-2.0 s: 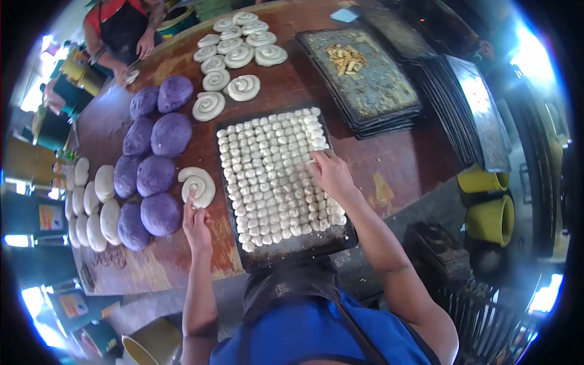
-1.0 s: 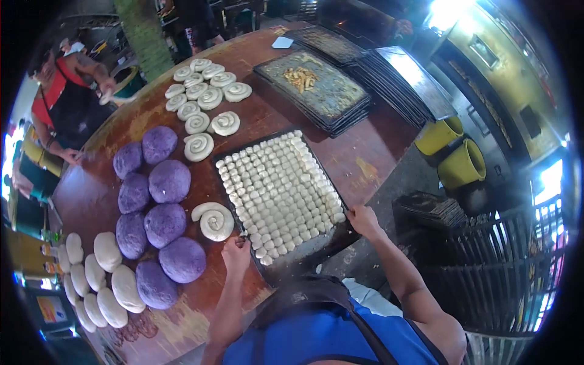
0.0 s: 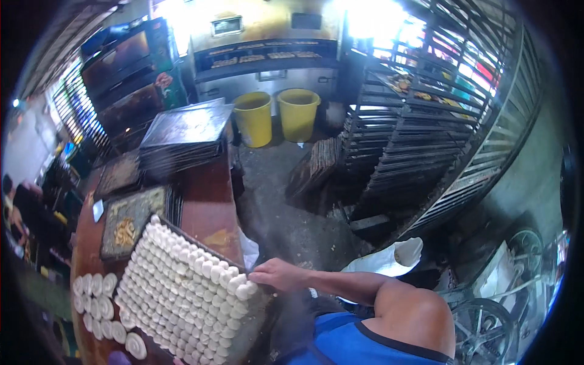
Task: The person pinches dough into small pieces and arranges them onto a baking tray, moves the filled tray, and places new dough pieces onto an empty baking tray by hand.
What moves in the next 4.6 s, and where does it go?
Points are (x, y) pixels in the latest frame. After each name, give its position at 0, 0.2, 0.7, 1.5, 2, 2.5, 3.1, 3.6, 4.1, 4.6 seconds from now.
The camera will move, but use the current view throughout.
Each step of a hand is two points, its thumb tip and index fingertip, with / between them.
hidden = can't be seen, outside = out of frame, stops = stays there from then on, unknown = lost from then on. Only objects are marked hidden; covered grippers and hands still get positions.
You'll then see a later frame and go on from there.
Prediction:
baking tray filled with dough pieces: (187, 297) (204, 228) (382, 143) (435, 110) hidden hidden hidden hidden hidden hidden
dark worn baking tray: hidden hidden hidden hidden (204, 319) (205, 331) (189, 314) stops
coiled white dough rope: (119, 332) (119, 332) (119, 332) (119, 332) (119, 332) (119, 332) (119, 332) (119, 332) outside outside
left hand: (180, 339)/(179, 327) (170, 293)/(176, 279) (310, 133)/(310, 134) (362, 94)/(369, 99) (275, 244)/(272, 244) outside (236, 350)/(229, 353) (243, 351)/(238, 354) (235, 351)/(230, 353) outside
right hand: (247, 280)/(251, 284) (301, 248)/(296, 259) (409, 229)/(408, 218) (465, 157)/(464, 154) (337, 185)/(334, 187) (263, 289)/(263, 284) (148, 302)/(146, 298) (121, 338)/(123, 332) outside outside

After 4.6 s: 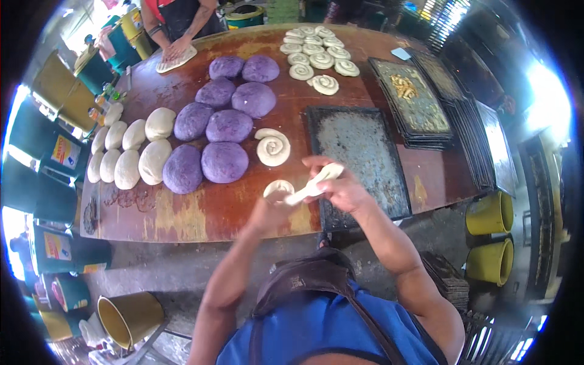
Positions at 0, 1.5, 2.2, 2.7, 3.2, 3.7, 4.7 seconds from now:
coiled white dough rope: (297, 190) (277, 184) (271, 202) (276, 189) (275, 196) (274, 199) (274, 204)
small dough piece: hidden (317, 126) (314, 114) stops
small dough piece: hidden hidden (300, 175) (320, 132) (316, 119) stops
left hand: (290, 199)/(284, 189) (272, 156)/(279, 158) (303, 185)/(309, 182) (290, 165)/(294, 167) (309, 182)/(307, 168) (312, 178)/(316, 177) (320, 186)/(326, 188)
right hand: (320, 180)/(312, 166) (314, 129)/(317, 127) (306, 186)/(304, 169) (317, 136)/(321, 136) (316, 190)/(312, 171) (314, 167)/(321, 169) (320, 178)/(319, 170)

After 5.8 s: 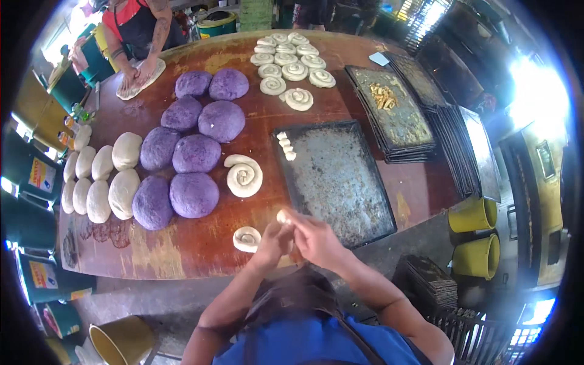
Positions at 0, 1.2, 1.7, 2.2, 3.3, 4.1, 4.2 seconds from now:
coiled white dough rope: (248, 239) (253, 241) (253, 236) (254, 240) (262, 238) (269, 235) (269, 244)
small dough piece: (284, 216) (291, 163) stops
small dough piece: hidden (284, 221) (297, 174) (293, 170) stops
left hand: (295, 226)/(300, 223) (294, 225)/(302, 227) (275, 216)/(279, 219) (297, 236)/(297, 222) (301, 244)/(291, 213) (278, 234)/(284, 235) (273, 233)/(278, 233)
right hand: (291, 233)/(286, 215) (297, 228)/(293, 213) (294, 181)/(298, 177) (298, 241)/(294, 218) (298, 249)/(298, 226) (297, 191)/(301, 187) (294, 191)/(298, 182)

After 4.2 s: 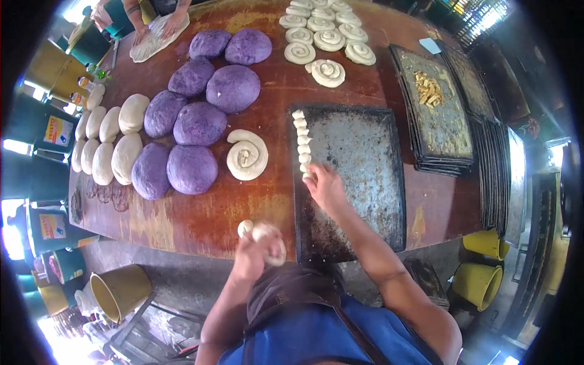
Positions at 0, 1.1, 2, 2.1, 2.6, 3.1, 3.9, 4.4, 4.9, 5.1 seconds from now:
coiled white dough rope: (259, 238) (260, 236) (247, 244) (242, 237) (250, 240) (250, 242) (258, 243) (252, 243) (263, 241) (258, 247)
left hand: (266, 227)/(272, 228) (278, 233)/(284, 236) (298, 259)/(304, 252) (261, 238)/(267, 231) (279, 246)/(277, 223) (300, 262)/(308, 255) (287, 267)/(291, 246) (295, 267)/(298, 264) (266, 225)/(267, 222) (284, 266)/(286, 252)
right hand: (304, 178)/(309, 169) (304, 188)/(309, 182) (286, 245)/(296, 247) (306, 227)/(313, 227) (286, 264)/(291, 242) (290, 250)/(300, 246) (287, 282)/(292, 270) (293, 253)/(304, 251) (300, 217)/(310, 202) (283, 282)/(287, 264)

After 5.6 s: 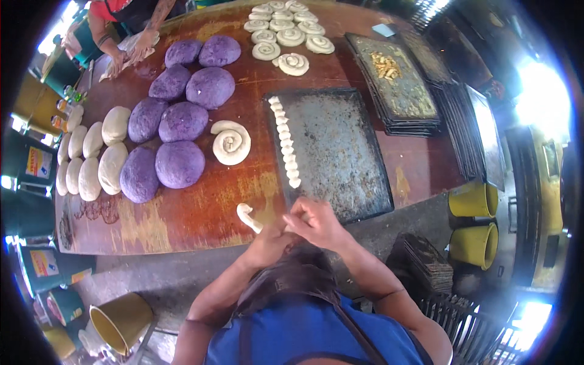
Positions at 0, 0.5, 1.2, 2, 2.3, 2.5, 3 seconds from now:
left hand: (288, 232)/(295, 228) (257, 202)/(253, 189) (291, 236)/(297, 236) (288, 235)/(293, 230) (293, 227)/(300, 228) (242, 214)/(248, 213) (232, 217)/(242, 218)
right hand: (291, 218)/(298, 214) (291, 201)/(299, 185) (291, 218)/(296, 215) (289, 241)/(287, 225) (289, 216)/(293, 210) (302, 209)/(307, 210) (296, 204)/(303, 193)

